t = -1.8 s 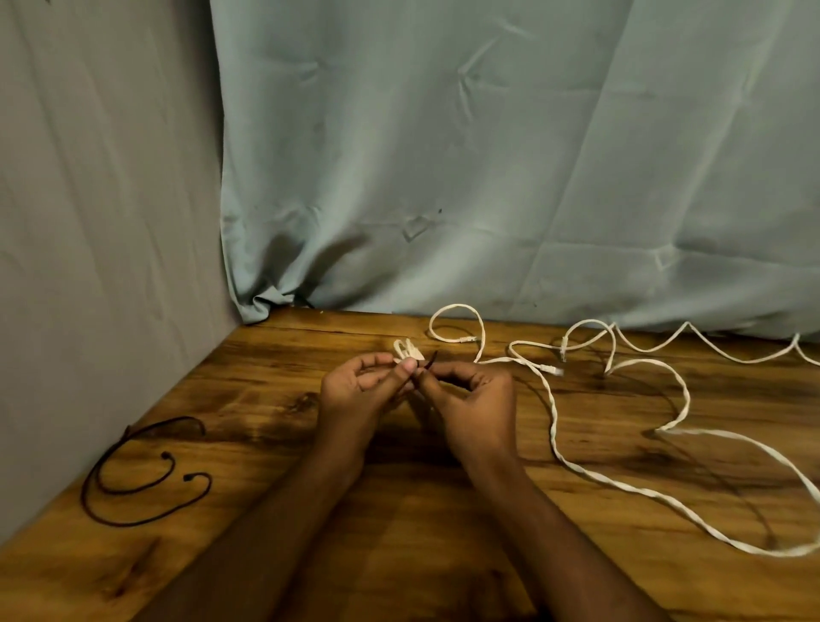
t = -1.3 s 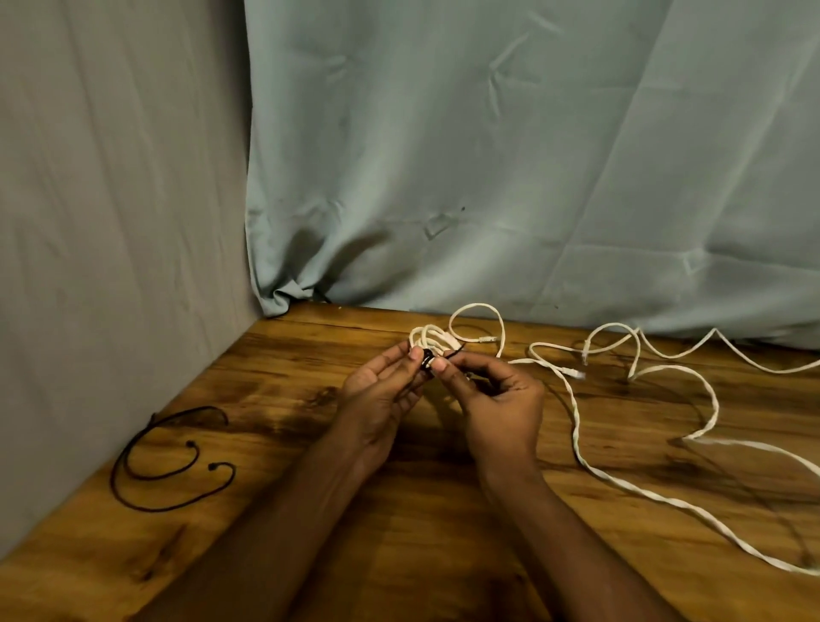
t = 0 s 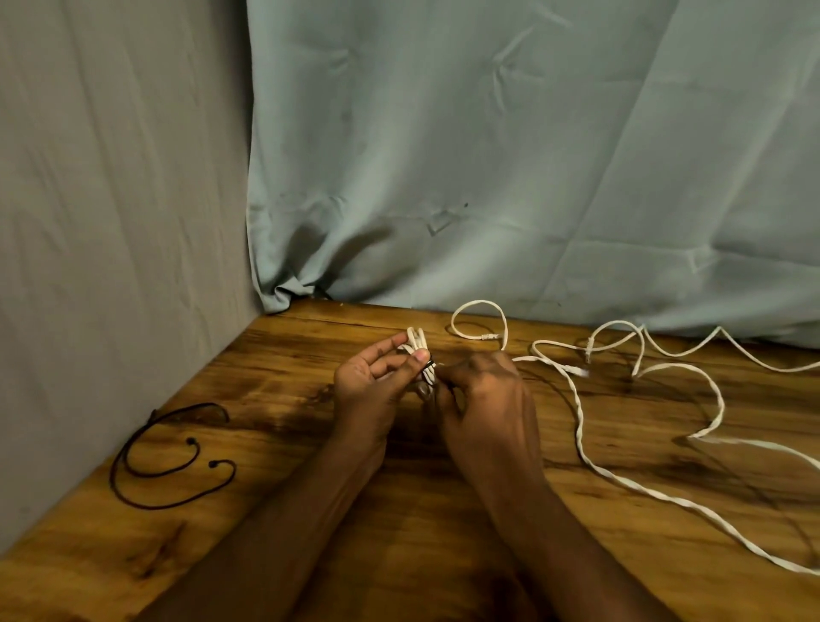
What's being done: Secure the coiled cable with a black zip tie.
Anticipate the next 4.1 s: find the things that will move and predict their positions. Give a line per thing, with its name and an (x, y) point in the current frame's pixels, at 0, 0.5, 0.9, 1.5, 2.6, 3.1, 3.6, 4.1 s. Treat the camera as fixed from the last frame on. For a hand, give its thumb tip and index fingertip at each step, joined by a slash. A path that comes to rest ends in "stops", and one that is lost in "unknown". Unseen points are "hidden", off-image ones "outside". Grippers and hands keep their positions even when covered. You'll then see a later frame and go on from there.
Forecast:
coiled white cable: (420, 358) (425, 351) (422, 352) (425, 340) (431, 348) (432, 337) (426, 341) (422, 337)
black zip tie: (428, 367) (429, 360) (430, 366) (428, 357) (442, 376) (437, 361) (437, 367) (427, 356)
right hand: (440, 384)/(435, 369) (436, 368)/(441, 352) (437, 372)/(434, 359) (442, 368)/(438, 362) (451, 386)/(443, 381) (445, 373)/(435, 374) (441, 368)/(433, 373) (445, 362)/(436, 372)

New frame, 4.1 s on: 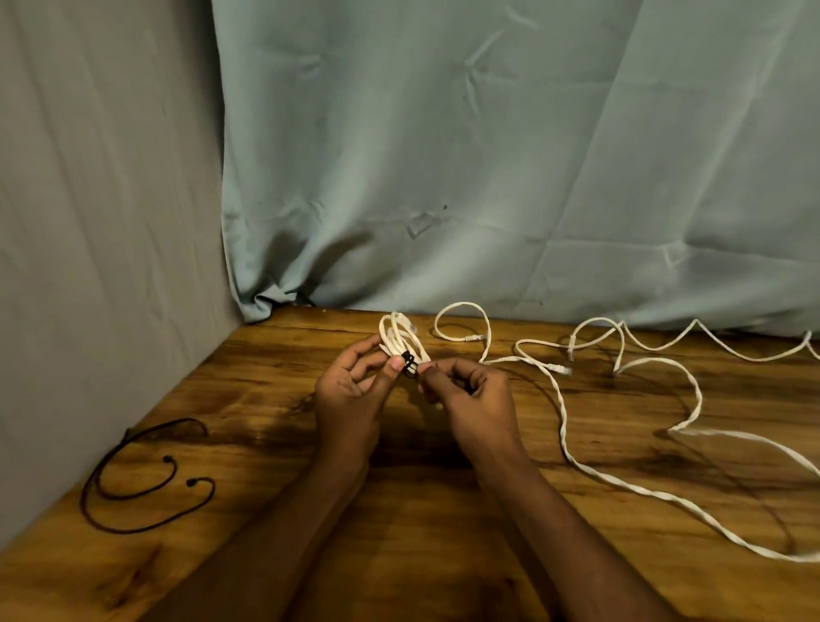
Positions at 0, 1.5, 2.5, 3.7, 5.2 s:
coiled white cable: (402, 342) (405, 369) (415, 380) (421, 389) outside
black zip tie: (409, 362) (419, 375) (441, 395) (415, 353) outside
left hand: (399, 363)/(384, 334) (412, 376)/(396, 356) (438, 401)/(437, 372) (407, 378)/(397, 356) outside
right hand: (426, 367)/(418, 377) (429, 379)/(422, 378) (445, 384)/(438, 393) (445, 364)/(433, 354) outside

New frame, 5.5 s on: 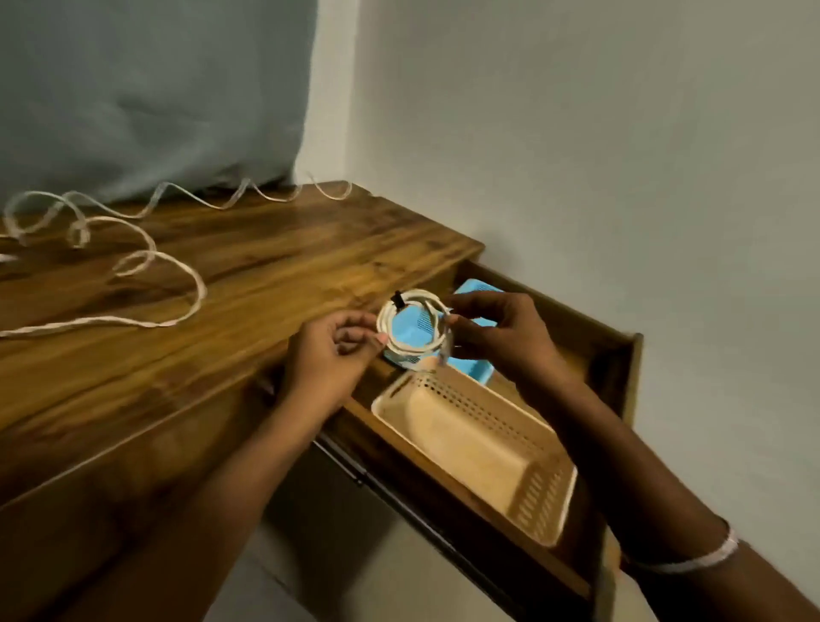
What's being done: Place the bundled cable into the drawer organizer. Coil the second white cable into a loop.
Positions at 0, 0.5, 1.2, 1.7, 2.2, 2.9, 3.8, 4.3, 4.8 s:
coiled white cable: (415, 326) (531, 466) (504, 481) hidden hidden hidden hidden hidden hidden
long twisted white cable: (141, 321) (141, 321) (141, 321) (141, 321) (255, 332) (237, 389) (64, 420) (102, 407) (97, 365)
black zip tie: (398, 301) (523, 440) (494, 457) hidden hidden hidden hidden hidden hidden
left hand: (382, 344)/(376, 325) (498, 462)/(504, 450) (365, 352)/(368, 339) outside outside outside outside outside outside
right hand: (452, 320)/(442, 308) (555, 459)/(544, 452) (417, 360)/(421, 348) (46, 288)/(42, 249) outside outside outside outside outside

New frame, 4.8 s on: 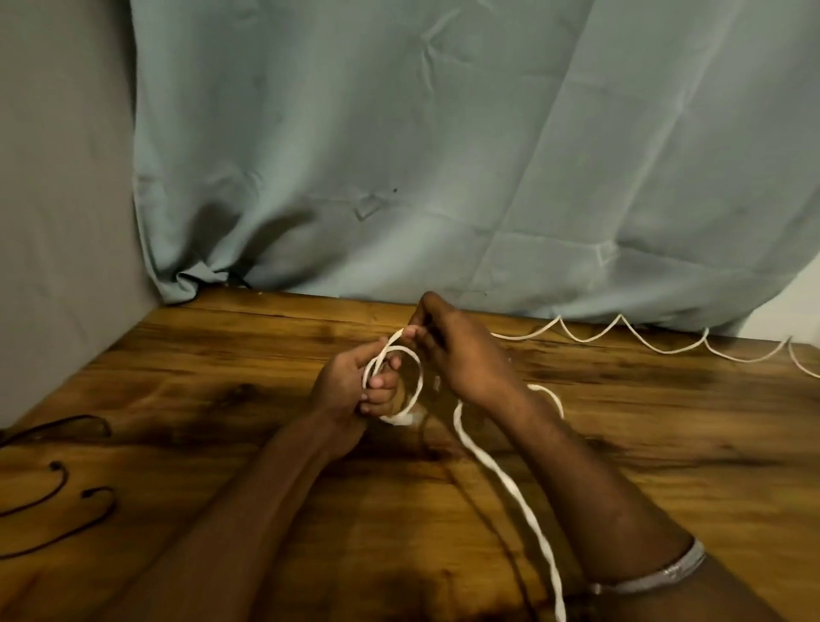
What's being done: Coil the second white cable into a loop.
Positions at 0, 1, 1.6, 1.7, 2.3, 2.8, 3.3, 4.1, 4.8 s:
long twisted white cable: (493, 466) (351, 384) (416, 384) (416, 375) (376, 336) (375, 367) (392, 375) (375, 358) (369, 358)
left hand: (385, 341)/(398, 366) (348, 316)/(372, 325) (412, 372)/(412, 402) (406, 370)/(405, 393) (336, 301)/(375, 307) (369, 324)/(391, 338) (399, 341)/(413, 372) (364, 313)/(384, 346) (377, 333)/(397, 348)
right hand: (407, 328)/(416, 331) (344, 429)/(330, 419) (413, 390)/(424, 369) (426, 378)/(419, 371) (388, 394)/(398, 352) (351, 417)/(347, 412) (409, 384)/(419, 364) (399, 360)/(391, 349) (368, 429)/(355, 402)

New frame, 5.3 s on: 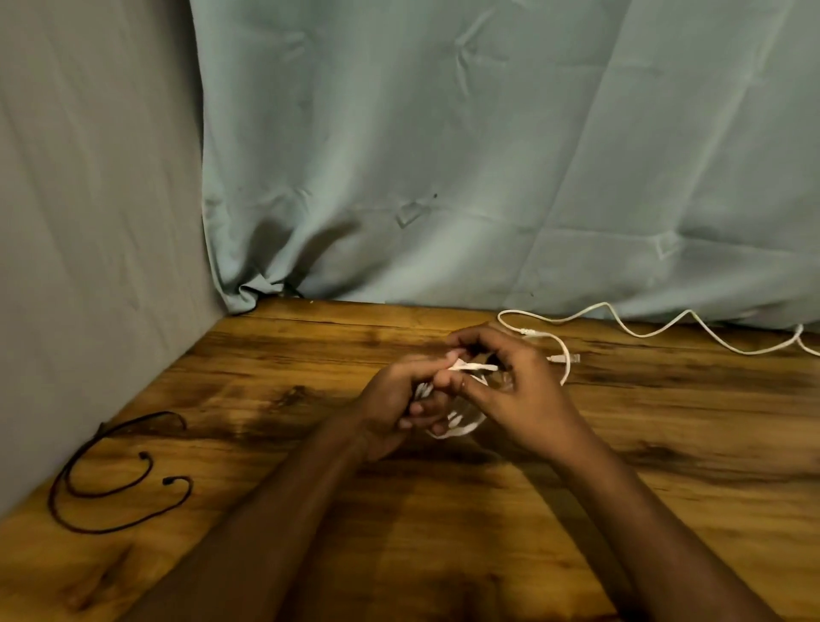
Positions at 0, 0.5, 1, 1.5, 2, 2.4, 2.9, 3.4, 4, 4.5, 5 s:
long twisted white cable: (456, 396) (470, 393) (480, 410) (460, 394) (394, 356) (426, 387) (466, 421) (450, 390) (434, 383) (452, 388) (484, 388)
left hand: (457, 351)/(458, 384) (474, 345)/(468, 389) (474, 361)/(501, 404) (448, 349)/(455, 375) (373, 312)/(402, 319) (432, 344)/(449, 370) (482, 365)/(480, 412) (454, 348)/(438, 380) (437, 372)/(440, 354) (446, 386)/(459, 370) (480, 348)/(494, 390)
right hand: (436, 371)/(442, 352) (474, 328)/(472, 353) (483, 342)/(490, 367) (479, 330)/(463, 375) (425, 422)/(407, 403) (421, 387)/(417, 385) (481, 339)/(480, 362) (432, 368)/(429, 353) (432, 372)/(434, 348) (485, 335)/(458, 350) (525, 322)/(495, 342)

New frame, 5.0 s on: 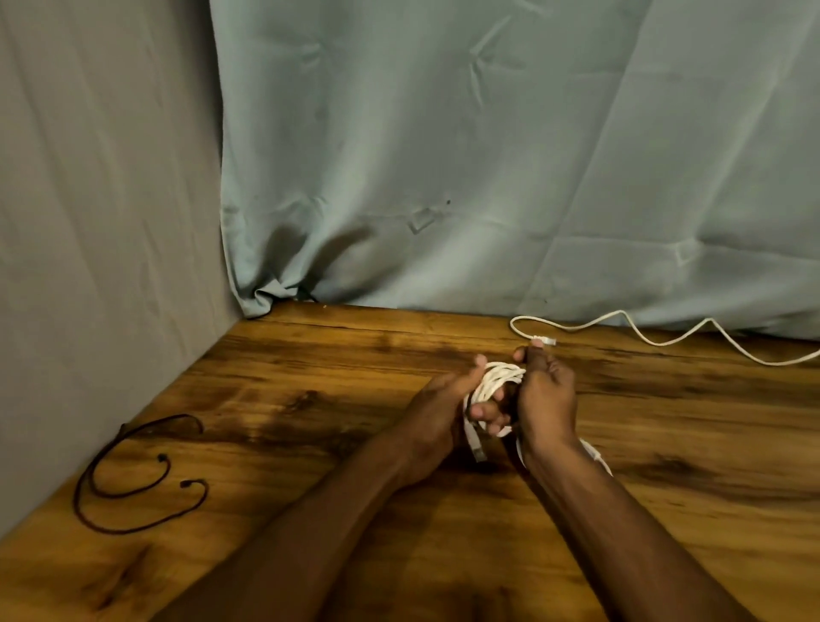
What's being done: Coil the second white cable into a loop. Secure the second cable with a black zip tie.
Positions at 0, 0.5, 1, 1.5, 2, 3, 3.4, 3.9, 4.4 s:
long twisted white cable: (496, 399) (454, 378) (408, 356) (456, 404) (451, 400) (429, 389) (433, 394) (418, 407) (417, 409)
left hand: (492, 359)/(506, 401) (440, 342)/(454, 364) (389, 321)/(405, 347) (456, 360)/(462, 391) (454, 344)/(447, 386) (424, 335)/(440, 351) (411, 348)/(428, 369) (240, 493)/(256, 428) (202, 484)/(233, 451)
right hand: (538, 332)/(508, 352) (477, 339)/(460, 352) (423, 417)/(397, 401) (452, 381)/(459, 371) (469, 359)/(442, 390) (451, 369)/(438, 383) (453, 374)/(436, 396) (444, 380)/(435, 419) (443, 383)/(433, 425)

